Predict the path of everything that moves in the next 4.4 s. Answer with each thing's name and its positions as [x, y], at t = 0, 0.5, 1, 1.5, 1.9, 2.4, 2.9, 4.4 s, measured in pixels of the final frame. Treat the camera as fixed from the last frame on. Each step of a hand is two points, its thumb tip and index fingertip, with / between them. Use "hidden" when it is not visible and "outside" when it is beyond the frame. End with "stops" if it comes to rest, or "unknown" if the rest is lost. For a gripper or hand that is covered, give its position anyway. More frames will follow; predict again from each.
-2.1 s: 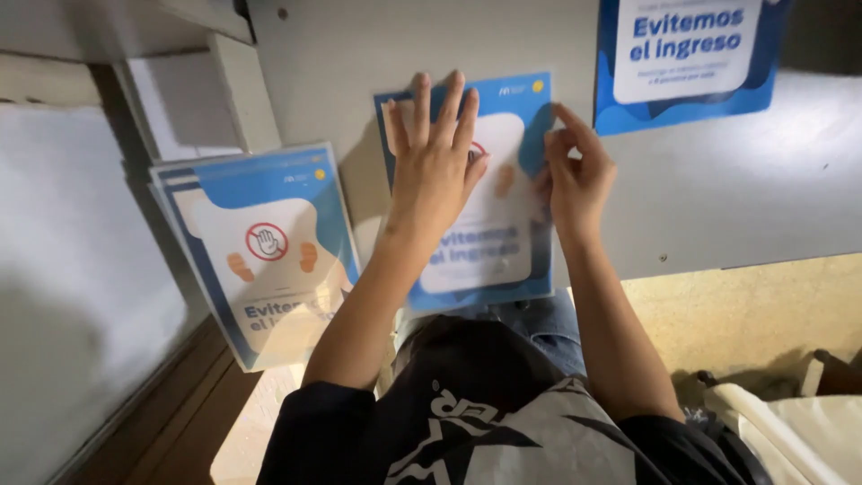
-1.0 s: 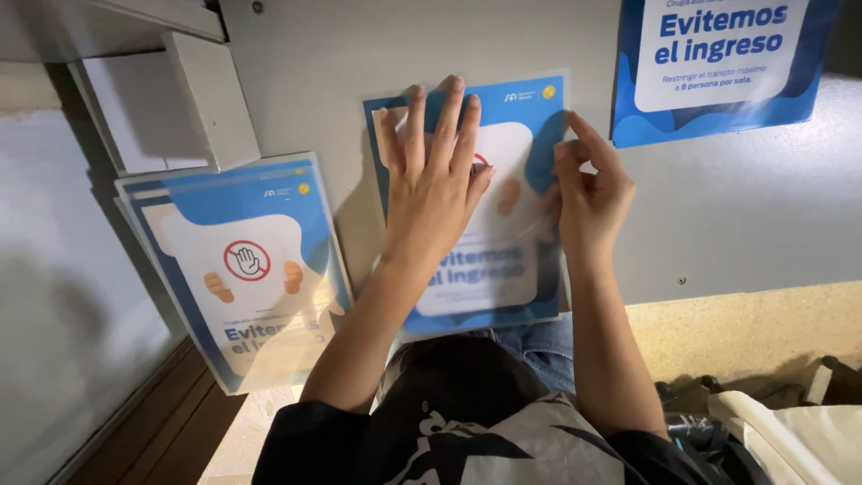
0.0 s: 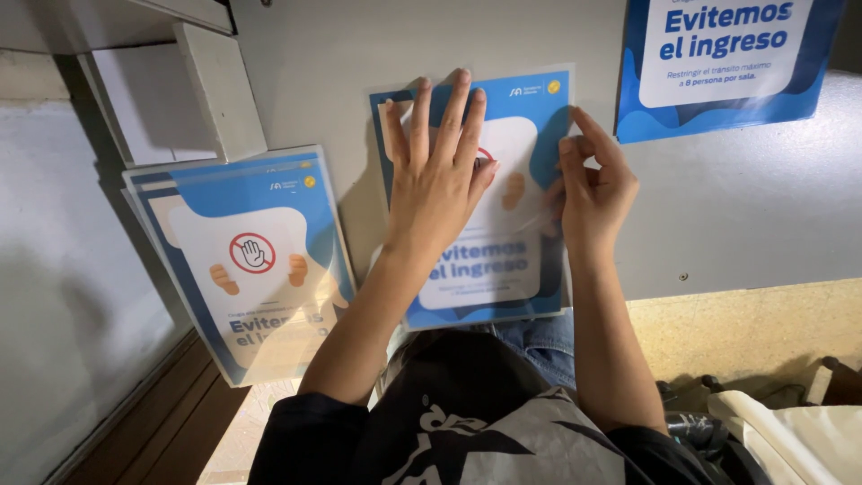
blue printed poster: [477, 201] [477, 201] [477, 201] [477, 201] [477, 201] [459, 179] [439, 181] [434, 184]
clear laminating sheet: [478, 198] [472, 203] [461, 220] [461, 220] [461, 220] [460, 191] [440, 191] [434, 184]
left hand: [499, 159]/[481, 93] [512, 160]/[487, 88] [499, 165]/[472, 100] [506, 175]/[477, 109] [487, 305]/[485, 302] [543, 281]/[554, 287] [524, 303]/[516, 283] [371, 304]/[367, 318]
right hand: [570, 143]/[574, 115] [566, 149]/[577, 121] [544, 320]/[553, 323] [499, 183]/[508, 131] [497, 157]/[504, 99] [497, 150]/[504, 95] [480, 143]/[483, 89] [508, 299]/[528, 289]

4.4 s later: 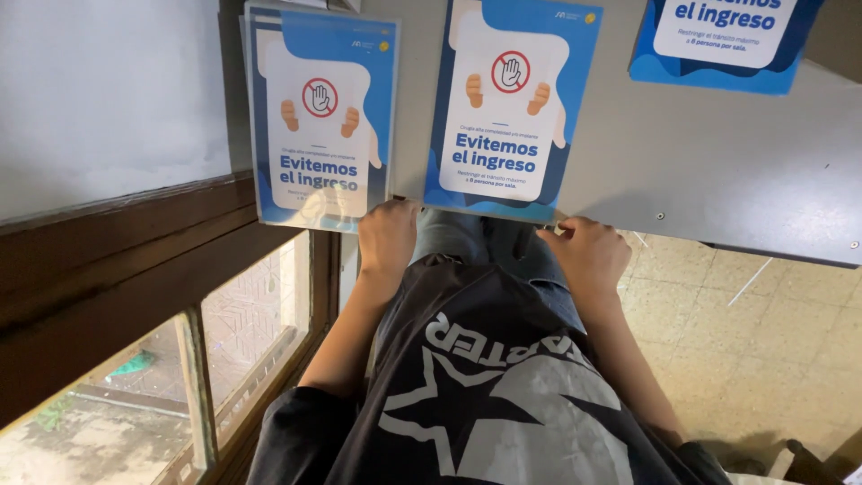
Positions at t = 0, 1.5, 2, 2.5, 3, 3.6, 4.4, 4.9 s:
blue printed poster: [504, 113] [569, 110] [567, 145] [557, 152] [584, 130] [562, 130] [347, 143] [360, 137]
clear laminating sheet: [504, 113] [568, 111] [565, 145] [555, 151] [581, 129] [562, 128] [357, 142] [362, 139]
left hand: [413, 214]/[407, 224] [492, 145]/[433, 72] [480, 122]/[483, 114] [497, 141]/[500, 134] [505, 131]/[490, 119] [464, 150]/[467, 122] [333, 142]/[306, 114] [345, 146]/[304, 109]
right hand: [542, 237]/[562, 234] [644, 154]/[648, 137] [681, 204]/[681, 174] [620, 184]/[632, 171] [634, 152]/[655, 134] [619, 152]/[640, 130] [439, 221]/[438, 190] [594, 214]/[597, 196]

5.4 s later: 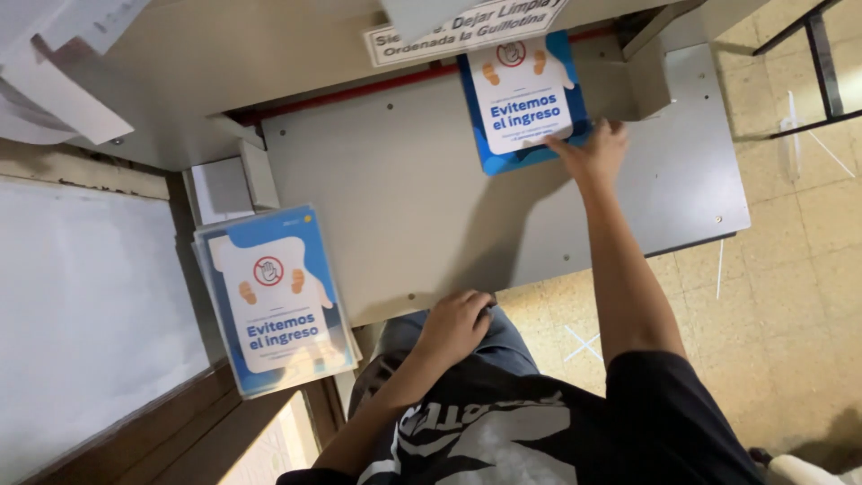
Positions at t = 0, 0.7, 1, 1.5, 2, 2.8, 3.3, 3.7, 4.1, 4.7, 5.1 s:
blue printed poster: [520, 85] [520, 67] [522, 68] [534, 68] [560, 103] [557, 111] [551, 116] [546, 132] [544, 131] [481, 206] [425, 238]
clear laminating sheet: hidden outside outside outside outside [454, 45] [410, 200] [396, 211] [367, 221] [280, 302] [283, 315]
clear laminating sheet: hidden hidden hidden hidden hidden hidden [445, 206] [400, 214] [400, 238] stops
left hand: [488, 315]/[492, 300] [398, 21]/outside outside outside outside unknown
right hand: [551, 143]/[596, 127] [511, 138]/[562, 101] [504, 139]/[561, 100] [555, 127]/[555, 130] [573, 161]/[572, 158] [574, 160]/[571, 155] [577, 159]/[569, 158] [579, 164]/[575, 161] [586, 165]/[583, 164] [536, 244]/[538, 239] [516, 277]/[515, 269]

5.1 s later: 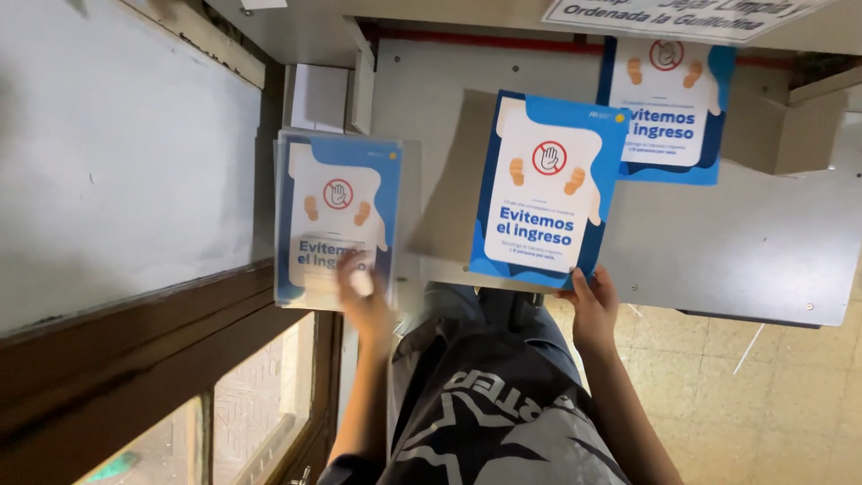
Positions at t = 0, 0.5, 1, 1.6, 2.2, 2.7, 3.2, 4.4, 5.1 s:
blue printed poster: [543, 191] [521, 185] [528, 164] [528, 167] [529, 166] [535, 149] [539, 148] [535, 153] [539, 156]
clear laminating sheet: [350, 222] [358, 192] stops
left hand: [373, 266]/[360, 255] [458, 232]/[458, 242] [461, 219]/[459, 238] [463, 225]/[458, 239] [464, 222]/[456, 236] [467, 211]/[462, 220] [461, 229]/[455, 224] [456, 238]/[453, 227] [554, 209]/[553, 154]
right hand: [577, 267]/[578, 259] [558, 272]/[558, 264] [559, 259]/[561, 249] [564, 261]/[563, 251] [563, 257]/[562, 249] [582, 250]/[574, 250] [583, 264]/[584, 268] [574, 261]/[580, 264] [571, 269]/[576, 273]

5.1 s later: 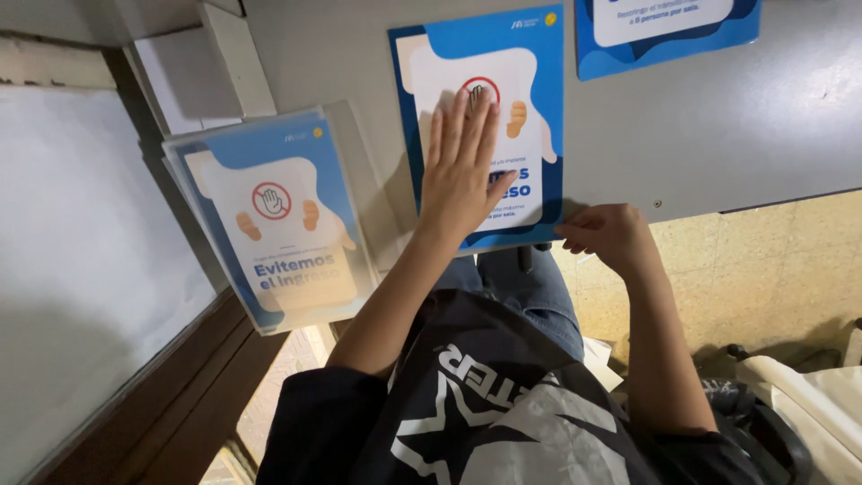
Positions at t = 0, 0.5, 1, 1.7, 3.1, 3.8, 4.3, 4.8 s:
clear laminating sheet: [288, 220] [288, 220] [288, 220] [288, 220] [506, 151] [500, 125] stops
left hand: [521, 168]/[503, 104] [544, 211]/[553, 156] [490, 149]/[489, 97] [450, 99]/[414, 51] [443, 257]/[434, 237] [457, 214]/[446, 197] stops
right hand: [557, 231]/[564, 231] [556, 215]/[567, 226] [481, 159]/[486, 106] [487, 116]/[511, 57] [555, 134]/[561, 106] [557, 96]/[588, 45] stops

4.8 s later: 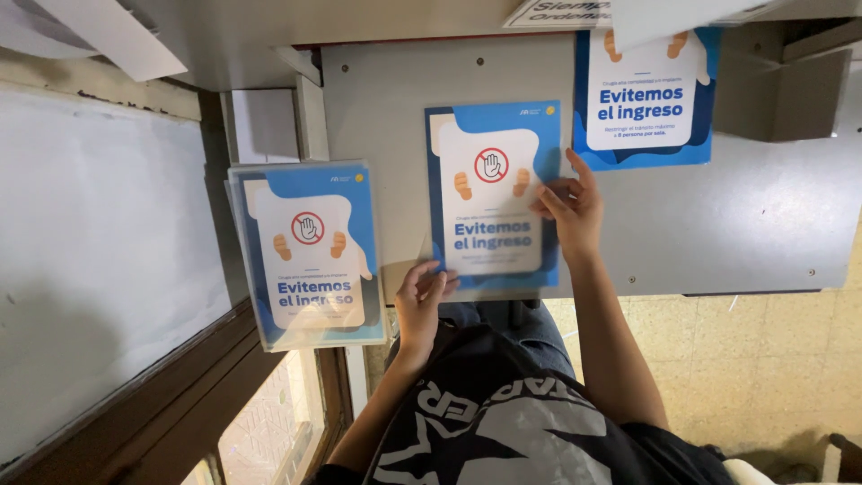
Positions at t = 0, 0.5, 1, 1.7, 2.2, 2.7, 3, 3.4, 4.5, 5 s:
blue printed poster: [493, 197] [493, 197] [493, 197] [493, 197] [493, 197] [493, 197] [493, 197] [485, 207] [471, 202] [494, 262]
clear laminating sheet: [490, 203] [491, 201] [493, 191] [493, 191] [480, 192] [484, 183] [484, 191] [477, 198] [468, 193] [489, 254]
left hand: [443, 272]/[440, 262] [444, 272]/[439, 268] [418, 279]/[420, 261] [421, 281]/[409, 252] [440, 262]/[412, 236] [439, 259]/[414, 242] [439, 245]/[403, 226] [434, 225]/[401, 218] [430, 207]/[414, 172] [434, 302]/[404, 296]
right hand: [541, 187]/[568, 153] [549, 192]/[580, 158] [575, 266]/[580, 245] [584, 263]/[582, 239] [566, 254]/[561, 233] [558, 259]/[559, 230] [511, 194]/[525, 153] [502, 198]/[514, 153] [493, 177]/[505, 135] [537, 259]/[552, 233]

